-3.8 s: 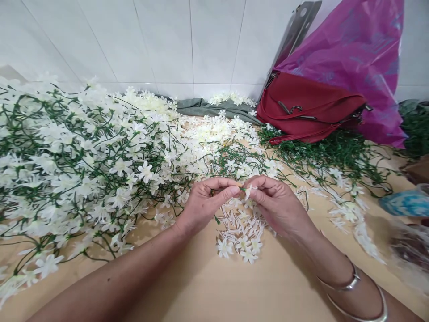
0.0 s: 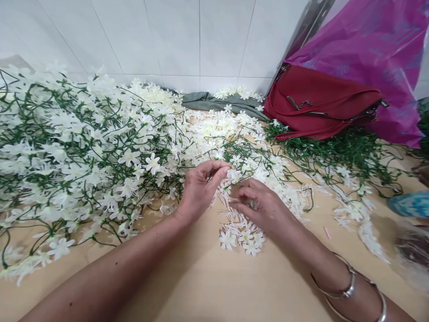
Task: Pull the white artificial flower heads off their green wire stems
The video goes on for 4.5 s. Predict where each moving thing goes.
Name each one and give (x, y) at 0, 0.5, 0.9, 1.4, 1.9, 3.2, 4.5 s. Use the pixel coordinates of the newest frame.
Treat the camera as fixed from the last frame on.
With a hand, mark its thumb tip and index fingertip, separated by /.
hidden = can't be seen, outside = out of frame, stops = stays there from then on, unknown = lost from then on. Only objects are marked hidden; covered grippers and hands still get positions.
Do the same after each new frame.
left hand: (229, 170)/(230, 169) (229, 170)/(229, 170) (242, 183)/(246, 182) (244, 186)/(244, 182) (241, 184)/(242, 183) (248, 183)/(245, 180) (245, 182)/(248, 180)
right hand: (234, 199)/(234, 204) (245, 185)/(250, 188) (244, 185)/(255, 179) (247, 181)/(252, 169) (248, 182)/(247, 180) (250, 179)/(263, 181) (254, 181)/(256, 185)

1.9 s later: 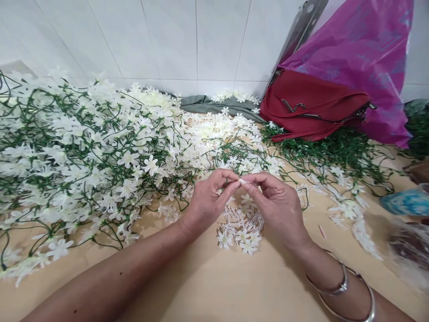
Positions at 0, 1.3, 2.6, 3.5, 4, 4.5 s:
white artificial flower head: (242, 182) (242, 180) (247, 182) (252, 179) (236, 199) (249, 203)
left hand: (236, 184)/(238, 183) (243, 183)/(241, 180) (241, 182)/(244, 180) (224, 166)/(230, 152) (226, 165)/(232, 152) (241, 186)/(256, 180)
right hand: (244, 182)/(242, 180) (245, 179)/(257, 181) (249, 181)/(251, 185) (248, 179)/(251, 181) (234, 196)/(235, 199) (247, 198)/(250, 200)

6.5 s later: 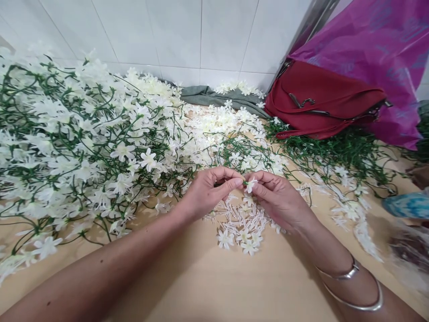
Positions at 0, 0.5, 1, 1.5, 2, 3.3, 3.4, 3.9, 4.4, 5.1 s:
green wire stem with white flowers: (244, 183) (241, 187) (242, 184) (242, 187) (242, 187) (244, 183) (244, 182) (242, 184) (242, 187) (192, 186)
left hand: (244, 181)/(243, 187) (240, 185)/(240, 191) (242, 181)/(240, 186) (242, 185)/(242, 190) (243, 183)/(241, 190) (246, 183)/(247, 186) (245, 182)/(245, 187) (242, 183)/(242, 191) (244, 187)/(243, 194) (186, 135)/(213, 128)

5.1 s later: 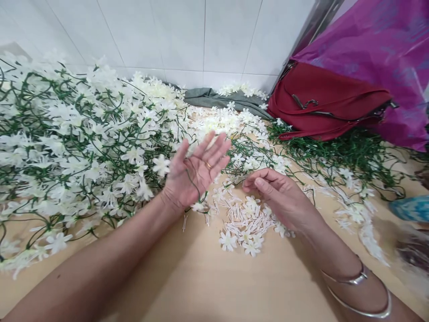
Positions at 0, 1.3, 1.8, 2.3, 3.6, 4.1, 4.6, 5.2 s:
white artificial flower head: hidden hidden hidden (232, 197) (233, 192) (234, 191) (235, 188) (261, 173)
left hand: (189, 136)/(215, 129) (205, 109)/(216, 121) (237, 218)/(236, 217) (226, 195)/(235, 193) (228, 194)/(231, 195) (229, 195)/(232, 193) (231, 197)/(233, 191) (219, 185)/(231, 179)
right hand: (255, 178)/(250, 181) (211, 238)/(198, 224) (225, 195)/(219, 197) (237, 191)/(237, 196) (233, 194)/(236, 184) (232, 192)/(234, 180) (236, 188)/(235, 192) (260, 172)/(266, 177)

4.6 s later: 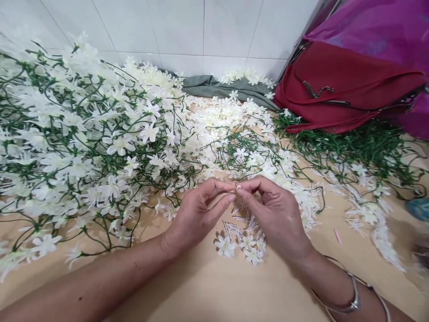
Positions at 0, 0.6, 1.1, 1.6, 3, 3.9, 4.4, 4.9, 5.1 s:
white artificial flower head: (237, 188) (267, 171) (267, 173) (270, 171) (240, 195) (240, 195) (240, 195) (256, 183) (250, 193)
green wire stem with white flowers: hidden hidden hidden hidden hidden (210, 146) (210, 119) (235, 195) (234, 196)
left hand: (233, 198)/(235, 191) (220, 184)/(233, 178) (219, 182)/(222, 178) (241, 214)/(251, 209) (236, 203)/(242, 206) (217, 156)/(217, 163) (195, 109)/(188, 129) (234, 199)/(239, 197) (229, 198)/(239, 193)
right hand: (239, 188)/(237, 191) (266, 170)/(272, 176) (267, 172)/(270, 177) (271, 169)/(274, 174) (244, 193)/(241, 196) (243, 193)/(244, 200) (243, 191)/(244, 198) (254, 182)/(256, 183) (251, 192)/(249, 192)

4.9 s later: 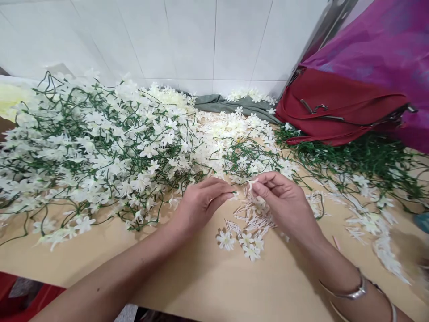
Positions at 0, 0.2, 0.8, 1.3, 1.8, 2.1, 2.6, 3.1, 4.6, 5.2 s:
white artificial flower head: (253, 185) (248, 192) (240, 199) (238, 198) (239, 195) (238, 197) (237, 197) (236, 196) (233, 214) (233, 214)
green wire stem with white flowers: (234, 193) (233, 195) (236, 198) (234, 198) (236, 195) (234, 196) (234, 196) (234, 195) (215, 216) (215, 216)
left hand: (233, 196)/(237, 195) (229, 196)/(238, 192) (233, 199)/(235, 203) (233, 199)/(229, 209) (232, 200)/(233, 204) (231, 198)/(229, 206) (231, 199)/(228, 212) (231, 196)/(231, 203) (220, 189)/(223, 188) (213, 180)/(216, 183)
right hand: (251, 184)/(253, 185) (247, 191)/(247, 192) (238, 197)/(243, 200) (237, 195)/(240, 201) (236, 192)/(240, 195) (235, 194)/(241, 199) (233, 195)/(239, 202) (236, 191)/(239, 193) (259, 181)/(255, 184) (255, 181)/(252, 180)

